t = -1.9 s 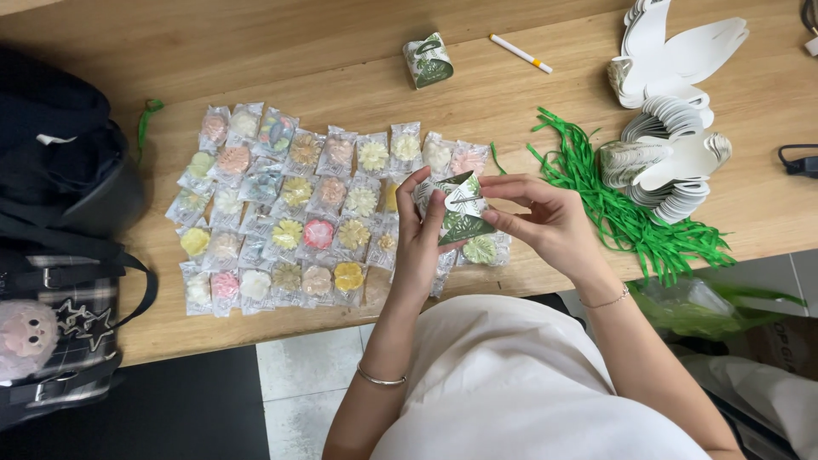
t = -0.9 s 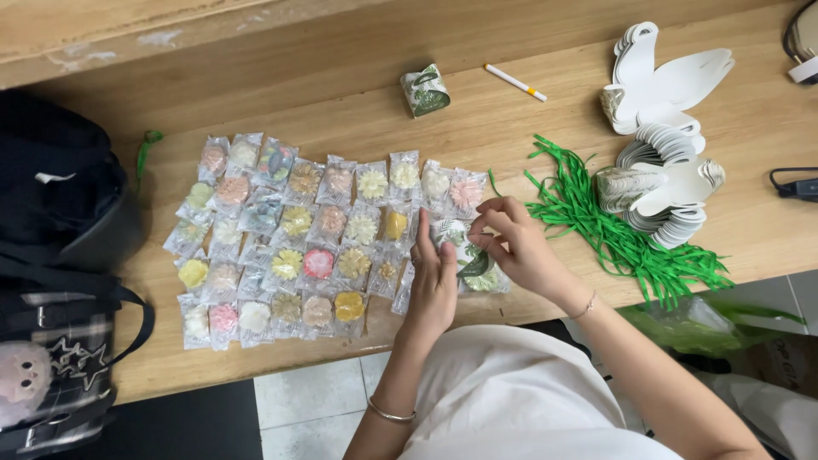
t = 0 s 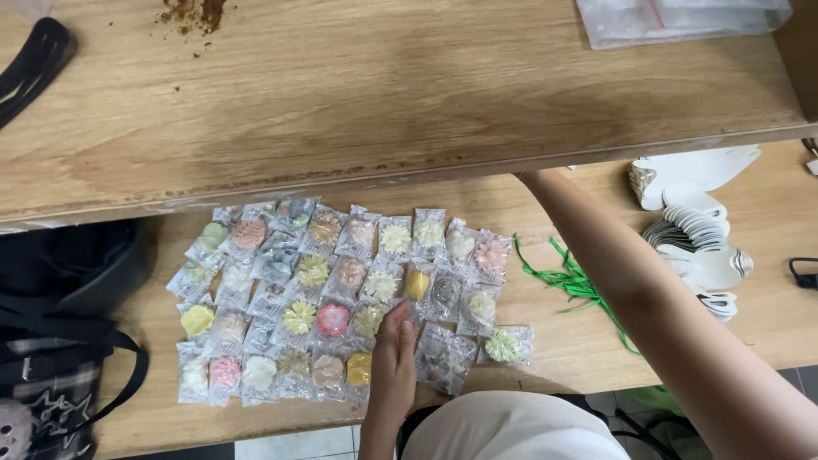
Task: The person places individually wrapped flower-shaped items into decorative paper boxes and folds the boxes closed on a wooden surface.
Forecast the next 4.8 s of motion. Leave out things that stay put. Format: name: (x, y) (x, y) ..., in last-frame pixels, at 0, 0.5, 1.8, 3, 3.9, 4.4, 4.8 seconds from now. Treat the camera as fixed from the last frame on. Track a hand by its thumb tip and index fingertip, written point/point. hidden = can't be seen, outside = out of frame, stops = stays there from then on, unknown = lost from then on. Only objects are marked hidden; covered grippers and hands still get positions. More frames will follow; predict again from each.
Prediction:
green leaf-print paper box: (505, 160) (478, 149) stops
green leaf-print paper box: hidden hidden (693, 271) (464, 346) (404, 298) (453, 308) (458, 310)
wrapped pale green flower: (504, 345) (504, 345) (504, 345) (504, 345) (532, 341) (465, 326) (454, 308)
left hand: (404, 322)/(402, 301) (426, 320)/(428, 312) (621, 393)/(607, 377) (454, 373)/(443, 350) (374, 326)/(388, 309) (418, 317)/(413, 288) (455, 325)/(431, 287)
right hand: (478, 130)/(469, 110) (512, 182)/(509, 160) (692, 302)/(696, 302) (554, 335)/(553, 319) (523, 343)/(546, 329) (456, 329)/(476, 299) (447, 313)/(469, 283)

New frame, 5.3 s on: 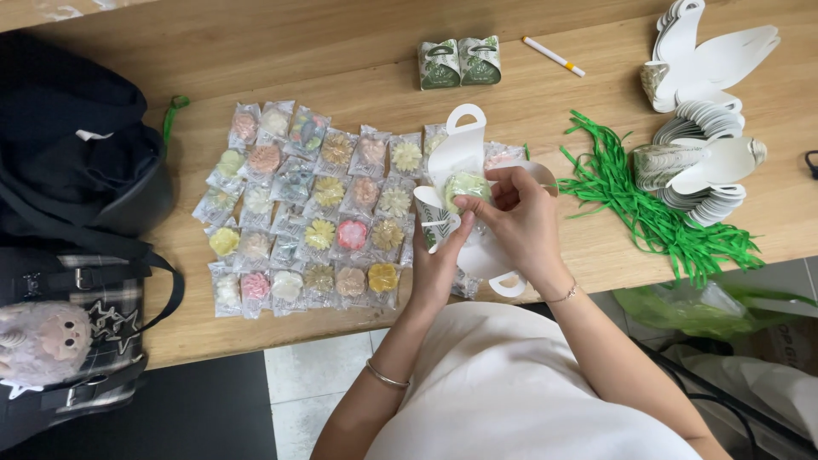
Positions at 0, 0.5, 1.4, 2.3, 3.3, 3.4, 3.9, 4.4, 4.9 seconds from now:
green leaf-print paper box: (473, 204) (469, 191) (495, 209) (532, 220) (528, 220) (521, 220) (508, 220) (514, 228) (516, 233)
wrapped pale green flower: (467, 193) (451, 185) hidden hidden hidden hidden hidden hidden hidden
left hand: (468, 217)/(457, 195) (443, 203)/(434, 184) (464, 217)/(471, 201) (485, 205)/(465, 170) (469, 200)/(464, 197) (460, 195)/(455, 192) (435, 188)/(460, 164) (453, 200)/(459, 176) (487, 221)/(471, 188)
right hand: (461, 201)/(488, 181) (474, 286)/(474, 241) (495, 191)/(496, 182) (505, 202)/(527, 186) (483, 233)/(487, 186) (479, 253)/(488, 180) (485, 247)/(506, 162) (547, 234)/(556, 180) (518, 238)/(515, 215)

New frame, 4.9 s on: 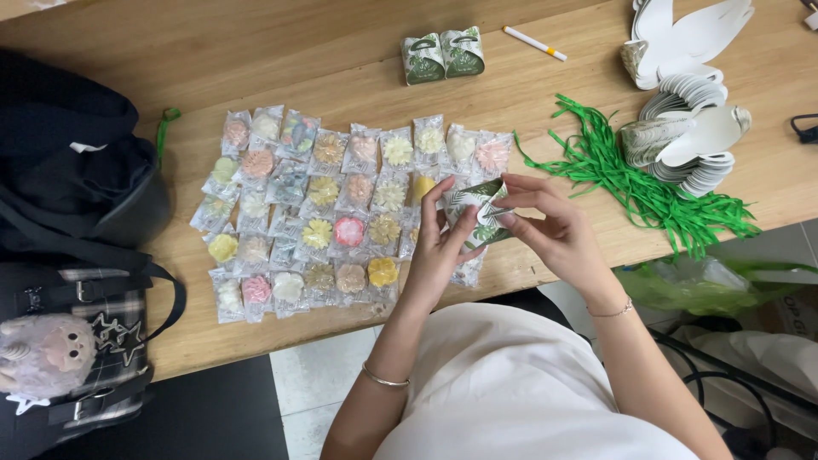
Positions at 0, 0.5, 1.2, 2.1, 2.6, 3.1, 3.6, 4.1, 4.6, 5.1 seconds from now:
green leaf-print paper box: (476, 213) (498, 226) (536, 115) (459, 47) (455, 66) stops
green leaf-print paper box: hidden hidden hidden hidden hidden hidden (689, 154) (687, 157) (705, 167) (810, 161)
left hand: (471, 212)/(454, 182) (509, 231)/(472, 187) (478, 230)/(460, 216) (478, 274)/(471, 266) (476, 274)/(469, 265) (498, 282)/(479, 270) (539, 248)/(525, 232) (629, 247)/(613, 234) (645, 238)/(625, 226) (645, 192)/(657, 219)
right hand: (502, 227)/(497, 204) (508, 243)/(508, 229) (536, 116)/(537, 110) (466, 39)/(468, 28) (532, 133)/(522, 134) (572, 207)/(572, 195) (695, 191)/(709, 164) (680, 206)/(679, 189) (693, 193)/(689, 188) outside

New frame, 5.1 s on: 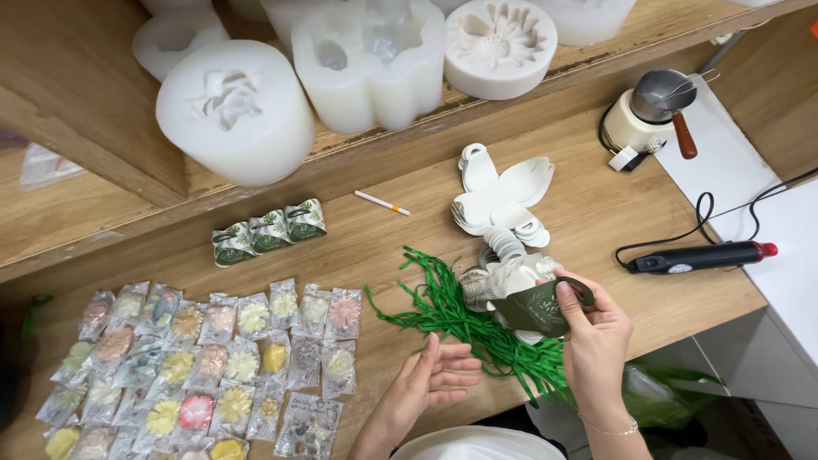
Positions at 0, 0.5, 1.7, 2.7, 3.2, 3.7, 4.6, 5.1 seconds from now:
green leaf-print paper box: (542, 304) (360, 349) (235, 439) (278, 389) (261, 393) (278, 374) (291, 386) (304, 378)
wrapped cream flower: (339, 365) hidden (356, 348) (279, 376) (264, 381) (290, 368) hidden hidden
left hand: (430, 338)/(465, 352) (347, 360)/(370, 354) (204, 458)/(214, 440) (237, 407)/(269, 383) (262, 407)/(250, 375) (281, 395)/(268, 365) (254, 405)/(259, 354) (279, 374)/(273, 339)
right hand: (558, 288)/(552, 273) outside/(349, 452) (342, 349)/(367, 334) (262, 391)/(283, 356) (264, 395)/(290, 345) (302, 453)/(270, 445) (291, 377)/(297, 358) (308, 375)/(317, 348)

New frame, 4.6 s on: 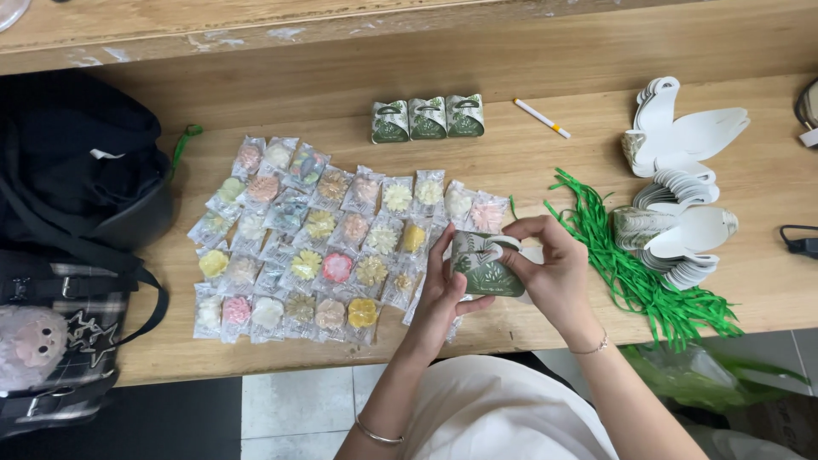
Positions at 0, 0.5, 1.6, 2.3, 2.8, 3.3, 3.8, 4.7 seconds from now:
green leaf-print paper box: (487, 264) (495, 262) (493, 254) (508, 262) (490, 242) (499, 245) (500, 246) (520, 228)
left hand: (456, 269)/(446, 229) (480, 249)/(464, 218) (485, 245)/(479, 241) (503, 257)/(501, 248) (483, 255)/(450, 206) (489, 241)/(467, 214) (500, 245)/(470, 218) (496, 248)/(457, 225)
right hand: (496, 254)/(508, 237) (501, 260)/(520, 236) (508, 276)/(512, 248) (515, 267)/(513, 253) (586, 249)/(607, 217) (536, 260)/(533, 236) (532, 261)/(535, 236) (537, 223)/(535, 217)

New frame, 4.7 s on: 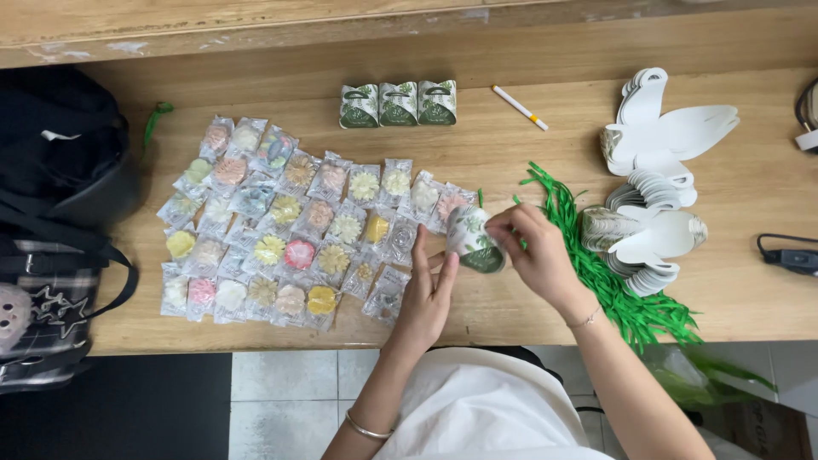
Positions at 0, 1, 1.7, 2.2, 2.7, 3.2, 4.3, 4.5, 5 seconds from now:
green leaf-print paper box: (476, 239) (482, 84) (486, 111) stops
unfolded paper box with white interior: hidden hidden (665, 231) (667, 247) (674, 247) (670, 243) (450, 292) (404, 296) (361, 316)
clear packet of small gray pieces: (389, 295) (410, 280) (416, 305) (409, 323) stops
left hand: (452, 258)/(420, 227) (429, 309)/(416, 297) (485, 308)/(478, 289) (511, 343)/(510, 326) (489, 342)/(486, 326) (484, 342)/(480, 324) (428, 311)/(401, 299) (408, 311)/(413, 300) (364, 341)/(348, 321)
right hand: (496, 233)/(494, 227) (489, 76)/(483, 61) (634, 230)/(644, 224) (661, 253)/(664, 251) (669, 242)/(664, 249) (641, 244)/(652, 253) (455, 355)/(443, 348) (440, 362)/(433, 350) (471, 236)/(457, 186)

